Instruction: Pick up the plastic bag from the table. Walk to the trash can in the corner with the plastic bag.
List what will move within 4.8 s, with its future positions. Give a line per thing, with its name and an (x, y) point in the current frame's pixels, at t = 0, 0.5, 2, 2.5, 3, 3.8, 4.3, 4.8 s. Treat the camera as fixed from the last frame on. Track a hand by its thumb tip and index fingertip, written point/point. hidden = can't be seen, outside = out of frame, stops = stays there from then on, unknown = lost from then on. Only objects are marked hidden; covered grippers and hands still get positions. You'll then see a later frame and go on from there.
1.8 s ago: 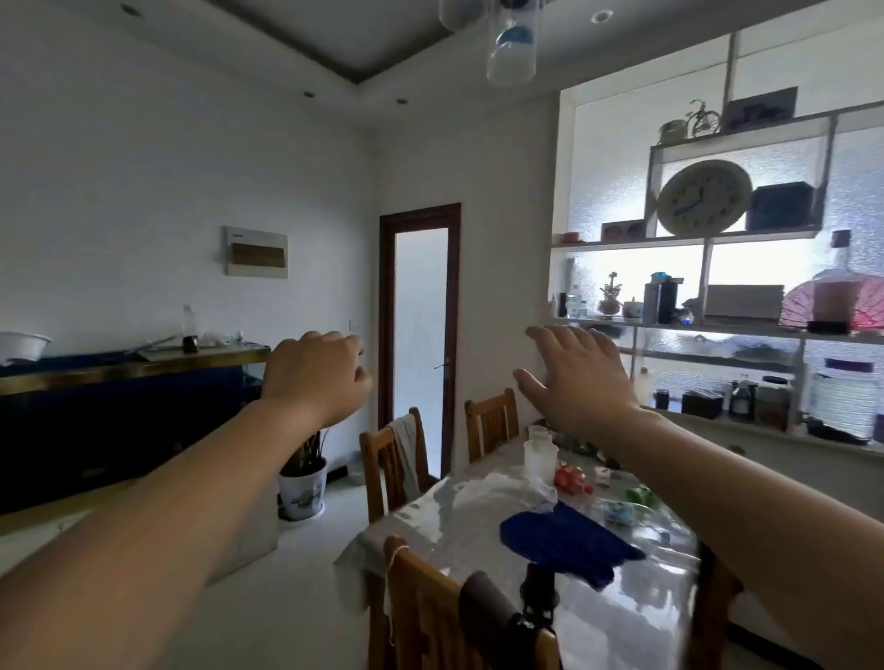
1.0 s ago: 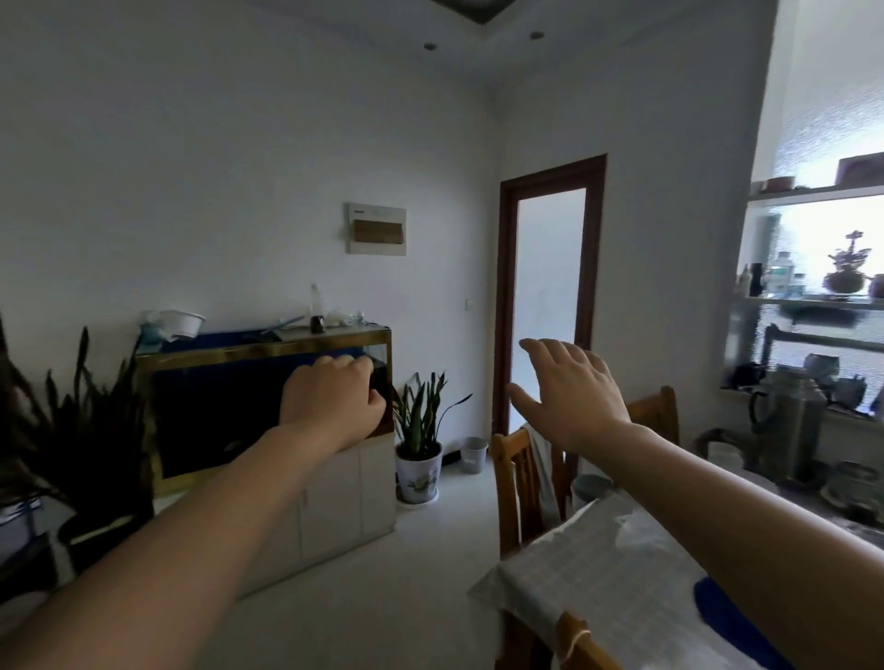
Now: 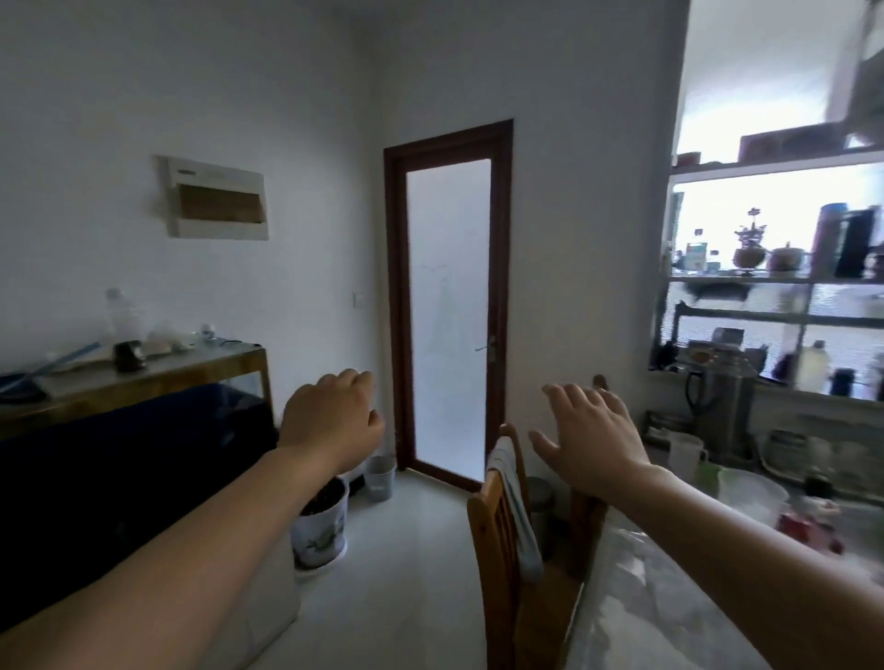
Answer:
clear plastic bag: (646, 638) (646, 638) (646, 638) (708, 537) (672, 444) (433, 380) (367, 382) (398, 365)
left hand: (374, 401)/(371, 381) (501, 408)/(499, 400) (692, 545)/(678, 552) (684, 574)/(680, 578) (613, 451)/(615, 455) (397, 365)/(393, 366) (333, 366)/(325, 384) (371, 348)/(367, 359)
right hand: (524, 425)/(540, 382) (632, 447)/(658, 415) (782, 575)/(818, 559) (789, 568)/(784, 561) (726, 460)/(731, 467) (478, 374)/(478, 372) (404, 357)/(409, 368) (421, 351)/(424, 354)

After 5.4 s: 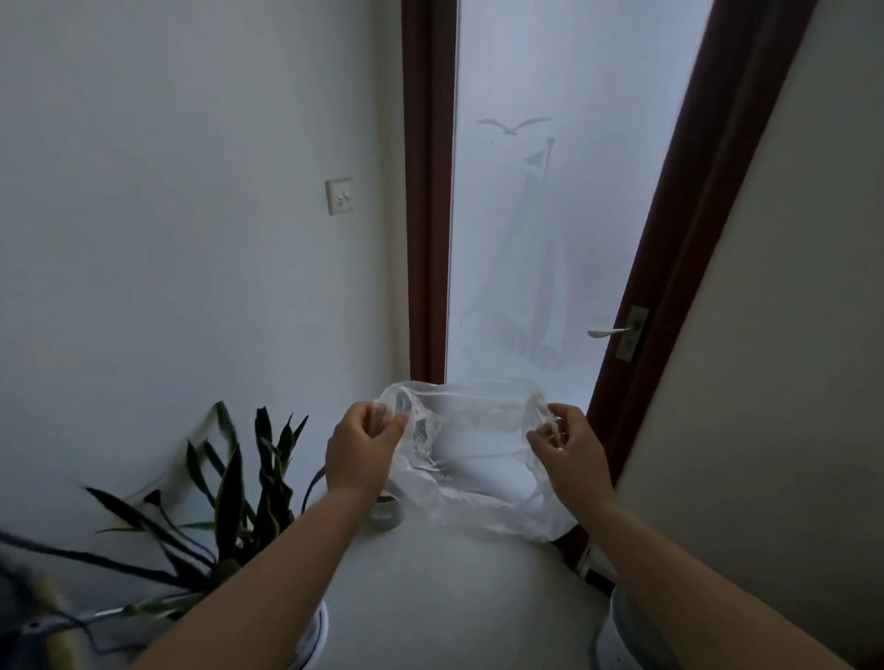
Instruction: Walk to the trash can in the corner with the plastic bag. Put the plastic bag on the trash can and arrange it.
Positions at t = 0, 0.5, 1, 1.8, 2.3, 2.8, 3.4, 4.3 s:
clear plastic bag: (472, 459) (418, 369) (425, 345) (405, 373) (390, 403) (388, 429) (381, 459) (388, 463)
left hand: (404, 411)/(387, 427) (369, 345)/(359, 357) (380, 334)/(373, 342) (371, 371)/(370, 378) (363, 402)/(363, 410) (363, 431)/(366, 437) (353, 466)/(355, 472) (368, 469)/(367, 475)
right hand: (528, 430)/(542, 407) (458, 351)/(467, 340) (450, 328)/(452, 322) (420, 359)/(418, 356) (402, 391)/(404, 394) (395, 417)/(397, 422) (391, 438)/(394, 441) (393, 447)/(397, 450)

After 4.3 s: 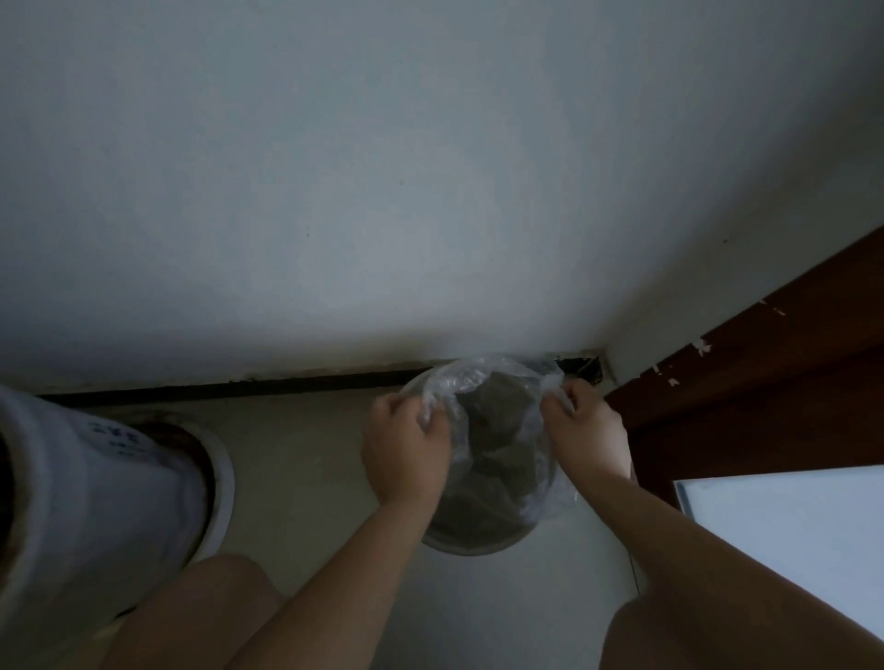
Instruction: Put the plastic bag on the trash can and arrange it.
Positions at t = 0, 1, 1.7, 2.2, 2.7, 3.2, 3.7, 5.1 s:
clear plastic bag: (495, 439) (469, 432) (475, 448) (470, 451) (474, 462) (475, 465) (471, 450) (471, 445)
left hand: (432, 401)/(424, 411) (375, 369)/(389, 382) (388, 355)/(374, 349) (462, 534)/(451, 501) (434, 532)/(434, 525) (434, 570)/(447, 564) (403, 588)/(428, 567) (444, 502)/(436, 451)
right hand: (553, 398)/(555, 418) (562, 370)/(551, 384) (559, 389)/(559, 366) (508, 522)/(514, 493) (535, 519)/(537, 517) (547, 536)/(557, 535) (582, 524)/(567, 520) (499, 471)/(479, 434)

